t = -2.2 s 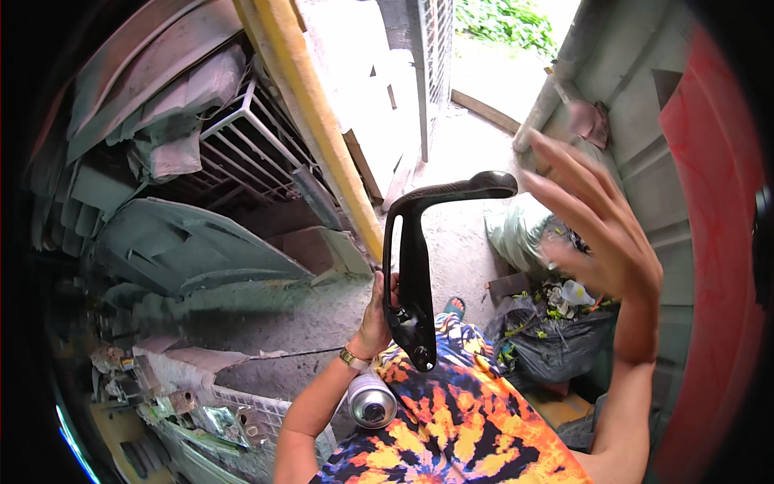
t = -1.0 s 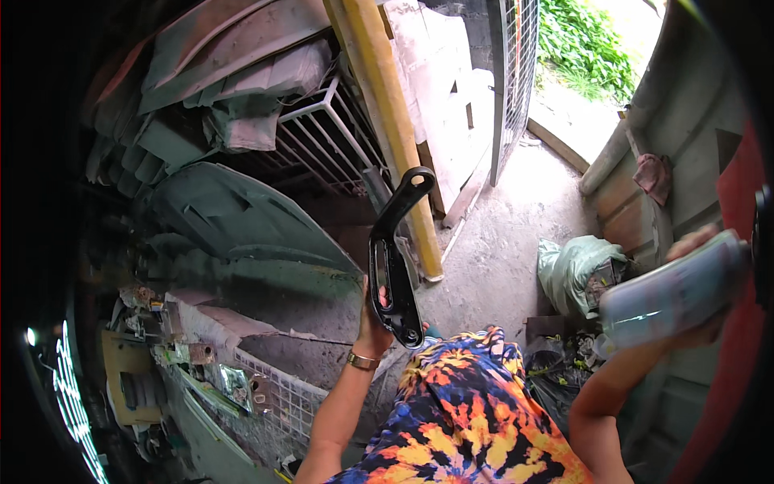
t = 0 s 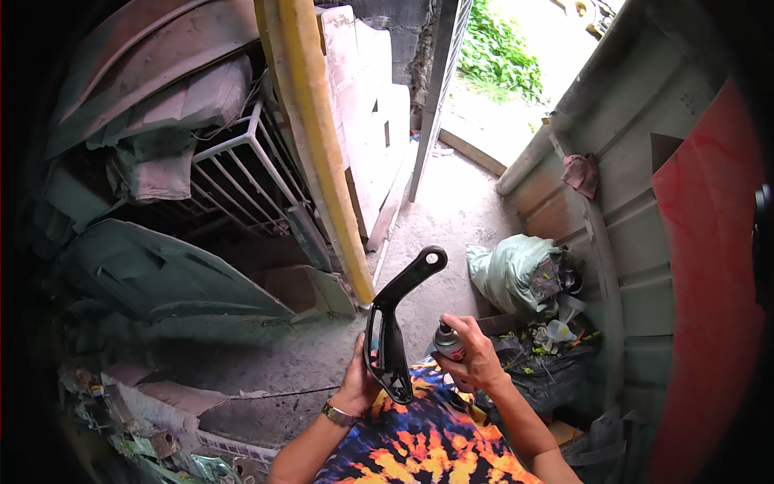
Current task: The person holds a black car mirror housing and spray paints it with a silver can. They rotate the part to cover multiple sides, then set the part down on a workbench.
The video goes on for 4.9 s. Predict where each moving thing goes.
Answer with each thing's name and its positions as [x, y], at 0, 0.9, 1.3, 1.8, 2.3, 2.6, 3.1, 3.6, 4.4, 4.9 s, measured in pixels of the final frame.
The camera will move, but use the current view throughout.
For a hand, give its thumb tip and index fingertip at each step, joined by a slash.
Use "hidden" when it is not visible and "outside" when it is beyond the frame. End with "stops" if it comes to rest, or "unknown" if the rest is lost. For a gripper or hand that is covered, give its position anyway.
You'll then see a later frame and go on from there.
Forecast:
black car mirror housing: [391, 315] [403, 327] [406, 325] [400, 324] stops
silver spray paint can: [453, 352] [478, 327] [443, 344] [490, 336] [474, 336] [475, 321] [473, 322] [452, 331] [458, 324] [472, 311]
left hand: [358, 334]/[390, 342] [381, 339]/[409, 350] [383, 338]/[410, 347] [370, 336]/[399, 344] [371, 330]/[397, 343] [380, 325]/[393, 347] [373, 327]/[398, 345] [367, 329]/[395, 338] [377, 329]/[394, 348] [375, 330]/[387, 354]
right hand: [435, 358]/[443, 319] [458, 323]/[480, 292] [429, 351]/[432, 314] [471, 326]/[494, 295] [455, 328]/[475, 295] [455, 320]/[471, 287] [450, 315]/[469, 281] [434, 336]/[445, 301] [439, 323]/[454, 290] [452, 306]/[472, 274]

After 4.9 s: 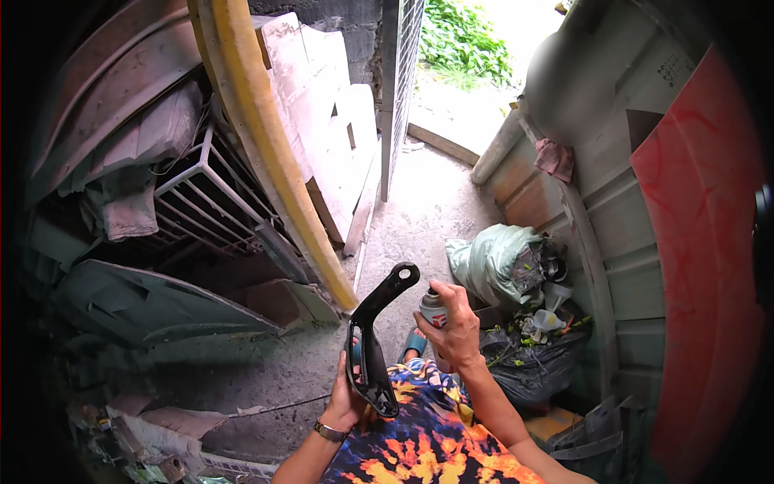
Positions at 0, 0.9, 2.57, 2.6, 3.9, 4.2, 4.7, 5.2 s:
black car mirror housing: [369, 335] [360, 325] [257, 426] [257, 429] outside outside outside outside
silver spray paint can: [438, 322] [416, 345] [350, 481] [354, 483] [342, 416] [353, 417] [357, 421] [366, 419]
left hand: [342, 348]/[357, 371] [328, 345]/[365, 346] [260, 470]/[262, 444] [260, 470]/[263, 445] outside outside outside outside
right hand: [417, 318]/[433, 284] [395, 350]/[399, 313] outside/[314, 476] outside/[320, 479] [350, 432]/[312, 403] [360, 432]/[321, 407] [369, 432]/[329, 414] [378, 431]/[339, 411]

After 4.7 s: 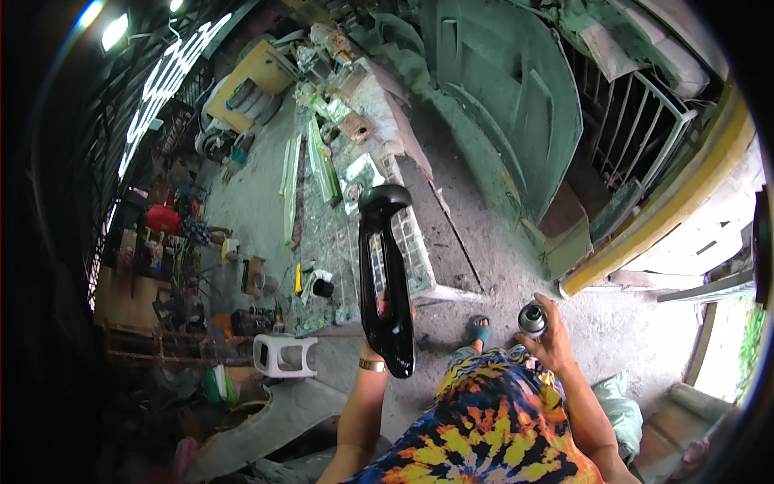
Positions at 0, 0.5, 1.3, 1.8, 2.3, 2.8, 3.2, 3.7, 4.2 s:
black car mirror housing: [388, 269] [380, 254] [372, 252] [379, 254] [390, 239] [508, 210] [544, 222] [534, 213] [528, 211]
silver spray paint can: [533, 325] [532, 334] [527, 327] [533, 325] [537, 326] [545, 352] [529, 346] [528, 352] [534, 367]
left hand: [387, 303]/[396, 291] [354, 288]/[376, 274] [348, 288]/[366, 276] [361, 287]/[376, 289] [387, 274]/[393, 282] [488, 249]/[487, 248] [520, 256]/[518, 243] [511, 245]/[513, 232] [493, 232]/[505, 226]
right hand: [518, 338]/[538, 296] [516, 347]/[538, 305] [513, 338]/[532, 299] [519, 336]/[538, 297] [520, 336]/[543, 301] [523, 355]/[552, 317] [503, 349]/[533, 311] [505, 345]/[537, 307] [513, 362]/[542, 324]

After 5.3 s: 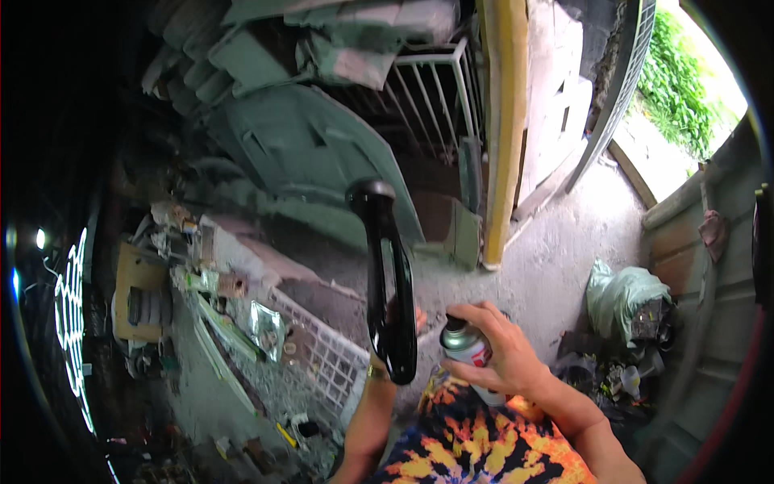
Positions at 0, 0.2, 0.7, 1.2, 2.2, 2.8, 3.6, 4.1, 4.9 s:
black car mirror housing: [391, 276] [383, 289] [381, 297] [347, 307] [352, 304] [365, 307] [361, 307] [383, 328] [362, 332]
silver spray paint can: [473, 357] [477, 347] [465, 337] [466, 334] [465, 340] [468, 343] [458, 348] [449, 347] [448, 351]
left hand: [396, 313]/[402, 304] [393, 321]/[396, 321] [361, 331]/[385, 326] [355, 348]/[361, 356] [373, 349]/[358, 343] [382, 346]/[365, 339] [375, 373]/[345, 352] [372, 382]/[326, 354] [366, 368]/[330, 344]
right hand: [447, 367]/[452, 312] [450, 358]/[456, 300] [441, 347]/[446, 293] [446, 347]/[446, 297] [448, 358]/[445, 310] [451, 359]/[447, 313] [445, 363]/[436, 318] [441, 364]/[427, 321] [440, 370]/[426, 330]

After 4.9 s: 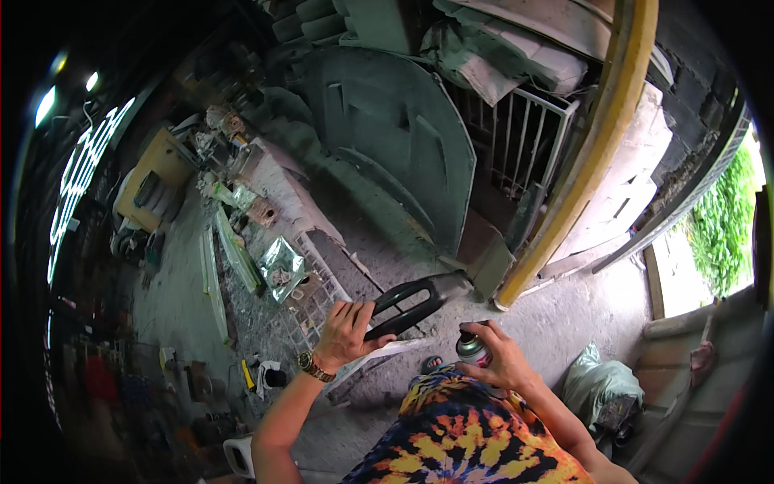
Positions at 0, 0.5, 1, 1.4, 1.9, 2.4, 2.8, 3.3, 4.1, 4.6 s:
black car mirror housing: [408, 306] [378, 282] [367, 292] [358, 290] [361, 282] [362, 284] [352, 296] [335, 320] [251, 406] [246, 411]
silver spray paint can: [475, 355] [480, 356] [476, 354] [481, 355] [488, 350] [492, 347] [497, 350] [482, 355] [326, 426] [295, 432]
left hand: [396, 340]/[370, 304] [368, 317]/[366, 305] [338, 314]/[361, 305] [348, 318]/[361, 302] [332, 311]/[349, 313] [336, 310]/[352, 312] [334, 322]/[351, 321] [317, 352]/[330, 349] [247, 422]/[255, 409] [242, 428]/[249, 414]
right hand: [460, 368]/[465, 328] [463, 370]/[468, 328] [462, 368]/[466, 327] [464, 368]/[468, 328] [471, 366]/[472, 325] [478, 361]/[476, 322] [484, 365]/[479, 327] [471, 371]/[461, 336] [330, 440]/[308, 414] [302, 444]/[276, 416]

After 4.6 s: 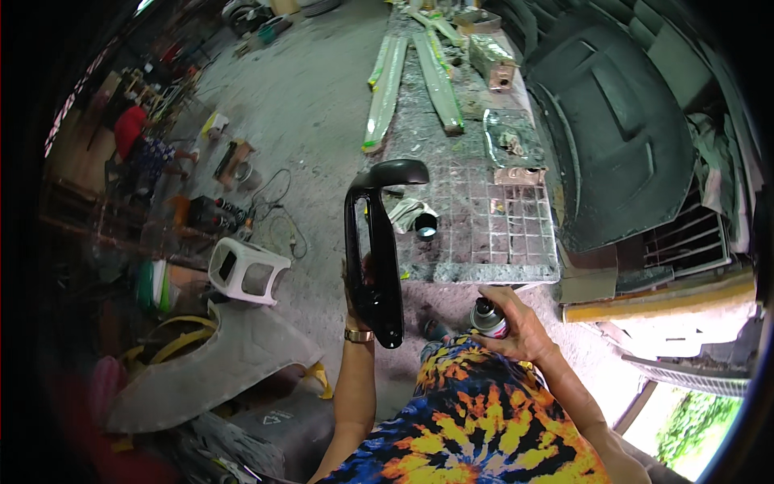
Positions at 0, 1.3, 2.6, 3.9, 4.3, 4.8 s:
black car mirror housing: [379, 244] [412, 202] [405, 208] [589, 344] [610, 357] [612, 356]
silver spray paint can: [490, 323] [551, 302] [468, 285] [567, 421] [620, 388] [629, 390]
left hand: [353, 263]/[375, 250] [409, 241]/[425, 235] [372, 214]/[395, 215] [581, 327]/[579, 341] [615, 328]/[604, 346] [621, 328]/[614, 341]
right hand: [475, 341]/[481, 291] [538, 318]/[550, 269] [455, 279]/[491, 250] [595, 432]/[600, 427] [614, 377]/[635, 379] [630, 377]/[647, 388]

